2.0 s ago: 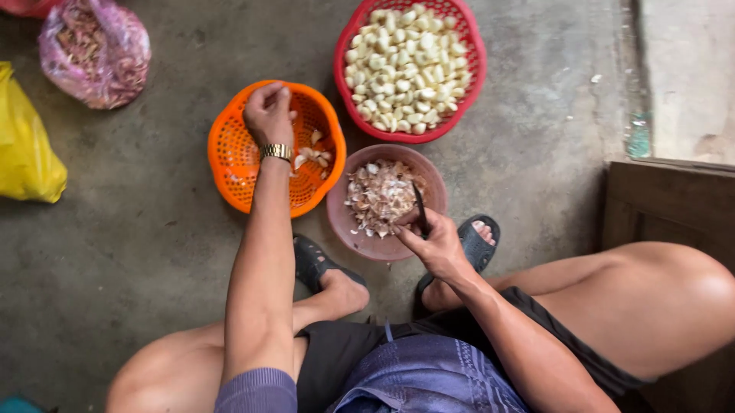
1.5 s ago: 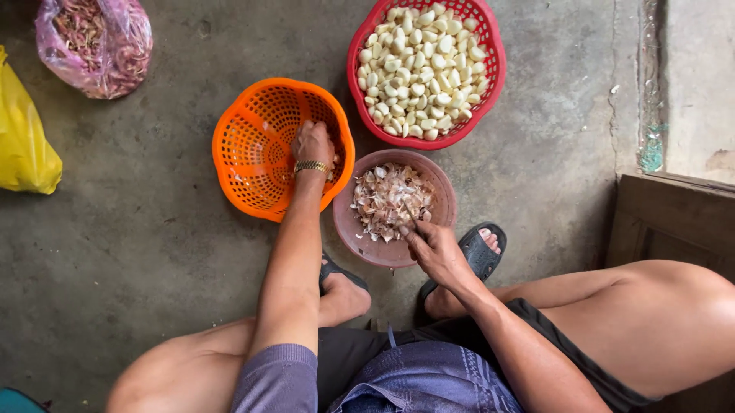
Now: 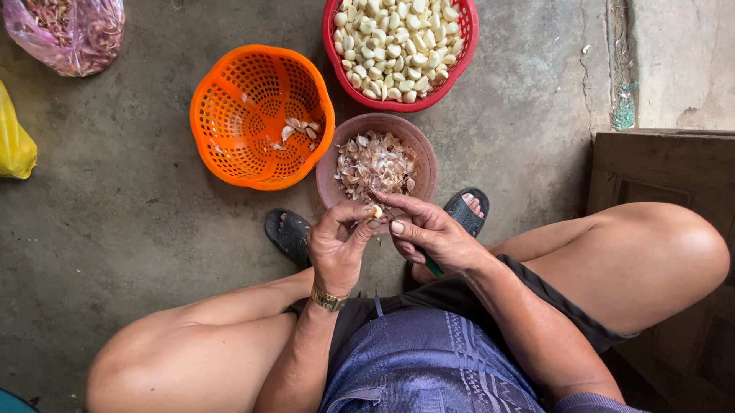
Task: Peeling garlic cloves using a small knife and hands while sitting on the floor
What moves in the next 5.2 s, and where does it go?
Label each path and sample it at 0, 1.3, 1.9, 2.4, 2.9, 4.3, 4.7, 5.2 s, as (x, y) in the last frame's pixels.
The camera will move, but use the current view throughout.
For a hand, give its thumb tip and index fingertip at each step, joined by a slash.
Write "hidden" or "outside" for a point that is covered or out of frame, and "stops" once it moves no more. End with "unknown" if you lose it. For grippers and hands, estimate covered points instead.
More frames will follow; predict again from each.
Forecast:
small knife with green handle: (409, 239) (409, 228) (406, 226) (411, 230) (397, 229) (410, 188) (411, 180) (398, 182)
garlic clove: (376, 211) (366, 204) (362, 205) (360, 201) (367, 205) hidden hidden hidden
left hand: (375, 218)/(369, 210) (359, 211)/(352, 189) (357, 207)/(352, 193) (366, 209)/(353, 195) (376, 214)/(359, 206) (273, 113)/(280, 113) (291, 125)/(290, 123) (285, 120)/(279, 113)
right hand: (396, 226)/(378, 195) (401, 227)/(380, 193) (401, 228)/(383, 190) (399, 229)/(384, 177) (398, 245)/(376, 200) (394, 201)/(394, 202) (396, 189)/(395, 171) (392, 188)/(381, 162)

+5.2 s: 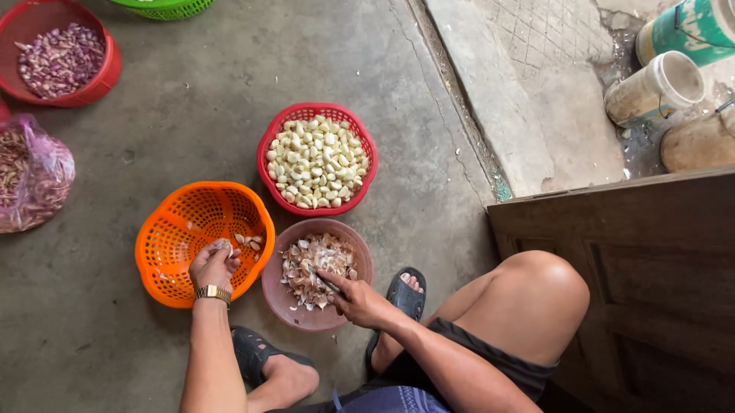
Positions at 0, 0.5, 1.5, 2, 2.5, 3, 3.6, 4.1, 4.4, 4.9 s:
small knife with green handle: (338, 290) (340, 293) (353, 279) (417, 233) (358, 315) (341, 321) (342, 323) (349, 333) (335, 337) (347, 336)
garlic clove: (222, 245) (259, 257) (286, 274) (292, 285) (304, 295) (300, 304) (315, 326) (301, 320) (301, 326) (315, 323)
left hand: (227, 247)/(221, 242) (261, 258)/(256, 250) (289, 282)/(288, 270) (293, 288)/(290, 276) (305, 305)/(304, 284) (307, 312)/(301, 290) (309, 335)/(318, 300) (306, 327)/(300, 310) (313, 329)/(301, 319) (320, 329)/(311, 321)
right hand: (333, 297)/(320, 274) (327, 288)/(315, 264) (342, 273)/(335, 235) (414, 231)/(417, 184) (339, 301)/(320, 272) (332, 315)/(311, 285) (340, 319)/(320, 290) (339, 332)/(317, 299) (336, 353)/(313, 318) (340, 334)/(317, 309)

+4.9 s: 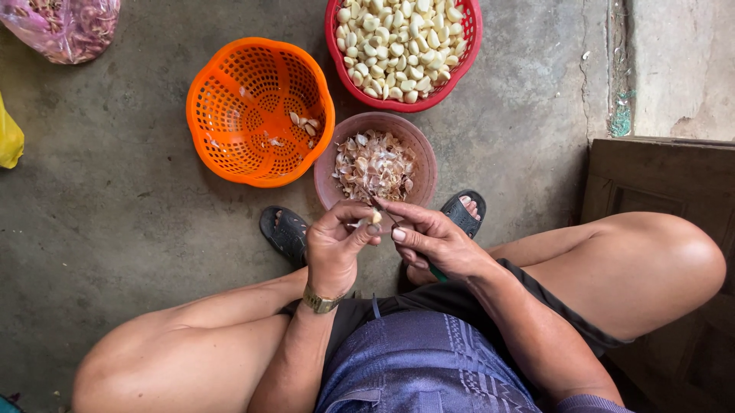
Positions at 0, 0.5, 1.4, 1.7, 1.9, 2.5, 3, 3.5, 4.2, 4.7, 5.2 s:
small knife with green handle: (408, 237) (413, 237) (403, 236) (407, 229) (405, 231) (405, 224) (412, 225) (395, 236) (413, 216) (402, 212) (395, 208)
garlic clove: (374, 217) (349, 200) (373, 213) (376, 211) (373, 210) (374, 207) (365, 212) (361, 214) (373, 209) (383, 61) hidden
left hand: (379, 224)/(370, 214) (337, 201)/(341, 180) (371, 221)/(363, 207) (371, 219)/(369, 203) (372, 220)/(366, 197) (371, 215)/(361, 200) (367, 217)/(357, 202) (371, 224)/(356, 212) (361, 207)/(372, 190) (378, 63)/(374, 53) (297, 127)/(295, 122)
right hand: (400, 234)/(379, 203) (412, 238)/(395, 201) (402, 241)/(379, 199) (406, 232)/(385, 197) (405, 234)/(389, 201) (401, 226)/(388, 191) (400, 220)/(389, 178) (396, 255)/(373, 208) (403, 209)/(393, 168) (392, 206)/(381, 180) (388, 209)/(379, 184)

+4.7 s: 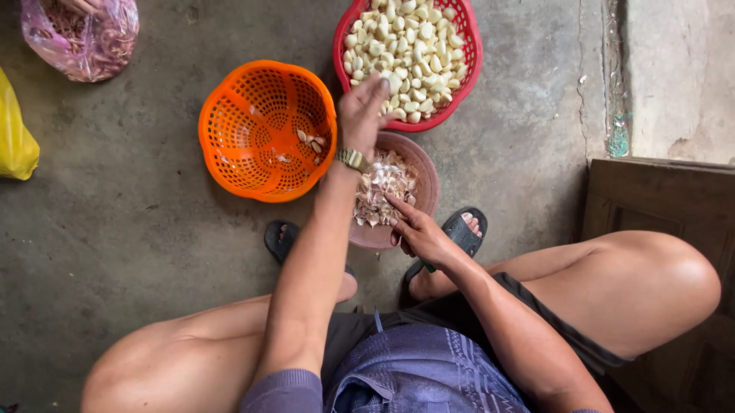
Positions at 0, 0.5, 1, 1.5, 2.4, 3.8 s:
small knife with green handle: (404, 226) (397, 222) (398, 225) (394, 262) (409, 258) (414, 248)
garlic clove: hidden hidden (318, 144) (361, 234) (373, 226) (376, 237)
left hand: (384, 83)/(380, 72) (304, 140)/(302, 135) (314, 142)/(315, 142) (365, 242)/(359, 237) (386, 240)/(366, 230) (374, 240)/(365, 228)
right hand: (394, 220)/(384, 194) (390, 223)/(382, 198) (391, 218)/(377, 190) (397, 279)/(375, 235) (400, 252)/(382, 221) (412, 247)/(395, 212)

